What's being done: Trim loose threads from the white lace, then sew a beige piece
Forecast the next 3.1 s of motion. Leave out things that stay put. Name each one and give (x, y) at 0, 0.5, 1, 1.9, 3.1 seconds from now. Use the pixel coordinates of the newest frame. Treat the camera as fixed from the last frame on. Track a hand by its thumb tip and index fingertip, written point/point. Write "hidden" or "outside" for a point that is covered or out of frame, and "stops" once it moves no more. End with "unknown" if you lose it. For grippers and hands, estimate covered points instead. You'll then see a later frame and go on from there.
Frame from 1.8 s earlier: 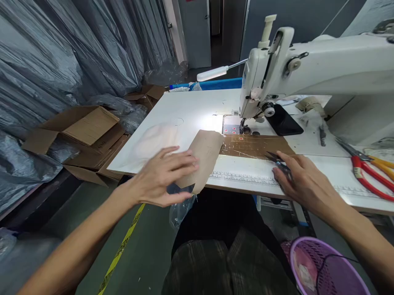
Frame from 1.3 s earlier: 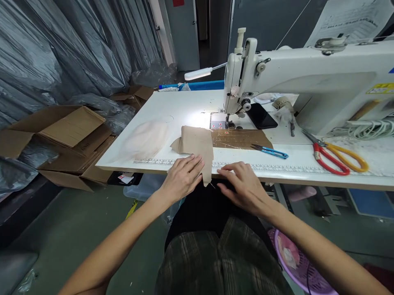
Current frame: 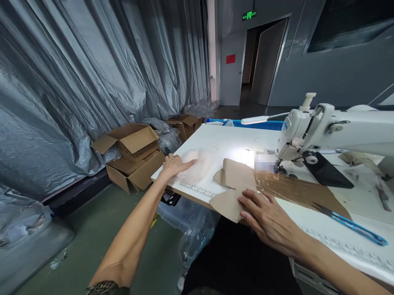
beige fabric piece: (234, 187) (231, 179) (188, 179) (181, 170) (181, 170)
stack of pale pink mesh: (196, 166) (197, 164) (194, 160) (188, 153) hidden
left hand: (195, 159)/(179, 160) (197, 164)/(192, 162) unknown
right hand: (245, 213)/(238, 202) (239, 201)/(232, 192) (199, 181)/(196, 179) (289, 215)/(281, 202) outside

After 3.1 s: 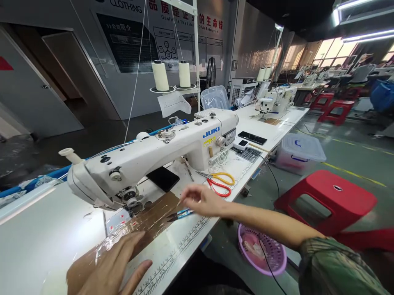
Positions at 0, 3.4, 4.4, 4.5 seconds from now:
blue thread snips: (181, 215) (177, 230) outside outside
right hand: (184, 203)/(182, 202) (181, 235)/(172, 226) outside outside

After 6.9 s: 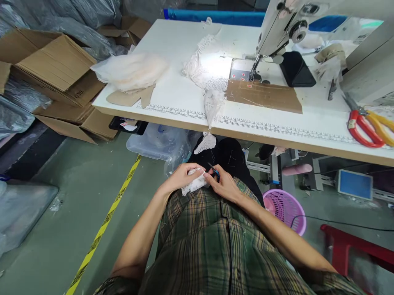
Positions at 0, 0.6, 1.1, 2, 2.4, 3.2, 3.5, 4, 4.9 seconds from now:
blue thread snips: (214, 171) (220, 156) (221, 183) (202, 172) (213, 164) (215, 184) (220, 172) (204, 160) (218, 168)
chain of white lace pieces: (208, 102) (209, 111) (197, 144) (194, 169) (195, 166) (204, 150) (204, 162) (194, 178) (194, 179)
left hand: (205, 173)/(206, 173) (212, 173)/(210, 174) (207, 176)/(205, 177) (201, 177)/(200, 179) (200, 170)/(200, 164) (195, 160)/(206, 152) (205, 170)/(202, 164) (201, 165)/(201, 167) (201, 158)/(198, 146)
right hand: (206, 176)/(209, 177) (211, 156)/(211, 154) (209, 184)/(207, 184) (201, 172)/(205, 181) (204, 168)/(208, 168) (200, 187)/(202, 190) (212, 174)/(209, 179) (204, 158)/(203, 168) (210, 170)/(214, 171)

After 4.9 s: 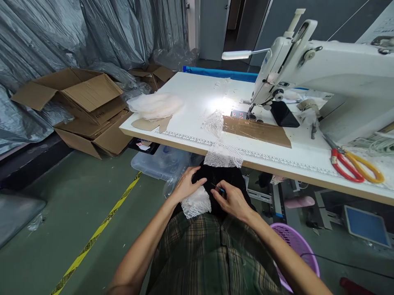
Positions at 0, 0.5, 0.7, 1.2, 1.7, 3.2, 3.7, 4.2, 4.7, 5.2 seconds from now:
blue thread snips: (220, 191) (229, 178) (225, 193) (216, 183) (212, 185) (223, 229) (218, 183) (214, 183) (219, 186) (230, 171)
chain of white lace pieces: (197, 202) (215, 173) (204, 194) (200, 199) (200, 200) (209, 199) (205, 199) (203, 200) (203, 202) (206, 204)
left hand: (205, 180)/(203, 169) (220, 196)/(218, 199) (212, 186)/(210, 170) (210, 187)/(210, 186) (211, 187)/(210, 190) (211, 191)/(223, 176) (215, 188)/(214, 188) (213, 187)/(211, 189) (212, 186)/(210, 191) (209, 203)/(210, 193)
right hand: (213, 193)/(217, 195) (219, 176)/(220, 177) (213, 193)/(212, 196) (222, 181)/(214, 193) (213, 183)/(214, 195) (211, 237)/(207, 242) (224, 181)/(216, 191) (219, 182)/(213, 190) (211, 191)/(212, 196) (216, 169)/(220, 168)

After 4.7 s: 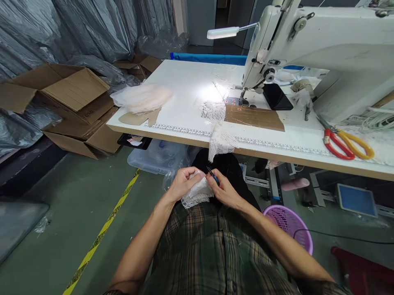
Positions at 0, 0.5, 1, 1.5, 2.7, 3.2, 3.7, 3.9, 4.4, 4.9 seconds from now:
blue thread snips: (214, 175) (223, 160) (217, 214) (213, 173) (236, 164) (224, 186) (221, 175) (215, 170) (214, 170) (213, 168)
chain of white lace pieces: (198, 192) (202, 193) (200, 192) (199, 191) (204, 194) (201, 180) (198, 191) stops
left hand: (206, 176)/(204, 181) (205, 192)/(206, 183) (204, 174)/(217, 167) (209, 179)/(209, 180) (205, 192)/(206, 181) (185, 167)/(209, 161) (210, 180)/(211, 177) (211, 174)/(213, 174) (211, 173)/(210, 175) (211, 171)/(210, 175)
right hand: (205, 180)/(207, 185) (209, 158)/(213, 158) (202, 223)/(213, 227) (216, 171)/(212, 181) (224, 163)/(226, 159) (208, 187)/(218, 197) (225, 174)/(215, 182) (219, 169)/(212, 178) (217, 169)/(211, 178) (215, 167)/(212, 178)

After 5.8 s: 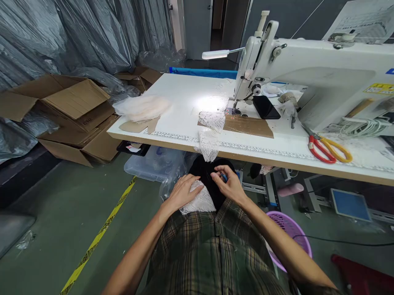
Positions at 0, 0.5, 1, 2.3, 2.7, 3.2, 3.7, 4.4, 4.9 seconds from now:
blue thread snips: (223, 175) (217, 187) (211, 178) (220, 164) (215, 215) (210, 176) (209, 176) (223, 163) (214, 204)
chain of white lace pieces: (199, 198) (198, 181) (197, 195) (201, 197) (196, 192) (198, 195) (198, 195) (202, 197) (195, 188)
left hand: (203, 188)/(203, 182) (188, 174)/(205, 167) (208, 182)/(207, 183) (202, 189)/(201, 177) (195, 175)/(209, 167) (208, 180)/(208, 182) (208, 178)/(205, 184) (202, 196)/(203, 186) (188, 171)/(208, 168)
right hand: (212, 176)/(213, 172) (202, 189)/(206, 197) (217, 176)/(211, 188) (209, 163)/(211, 170) (203, 219)/(211, 226) (212, 174)/(210, 186) (208, 177)/(211, 187) (210, 160)/(214, 163) (206, 206)/(210, 212)

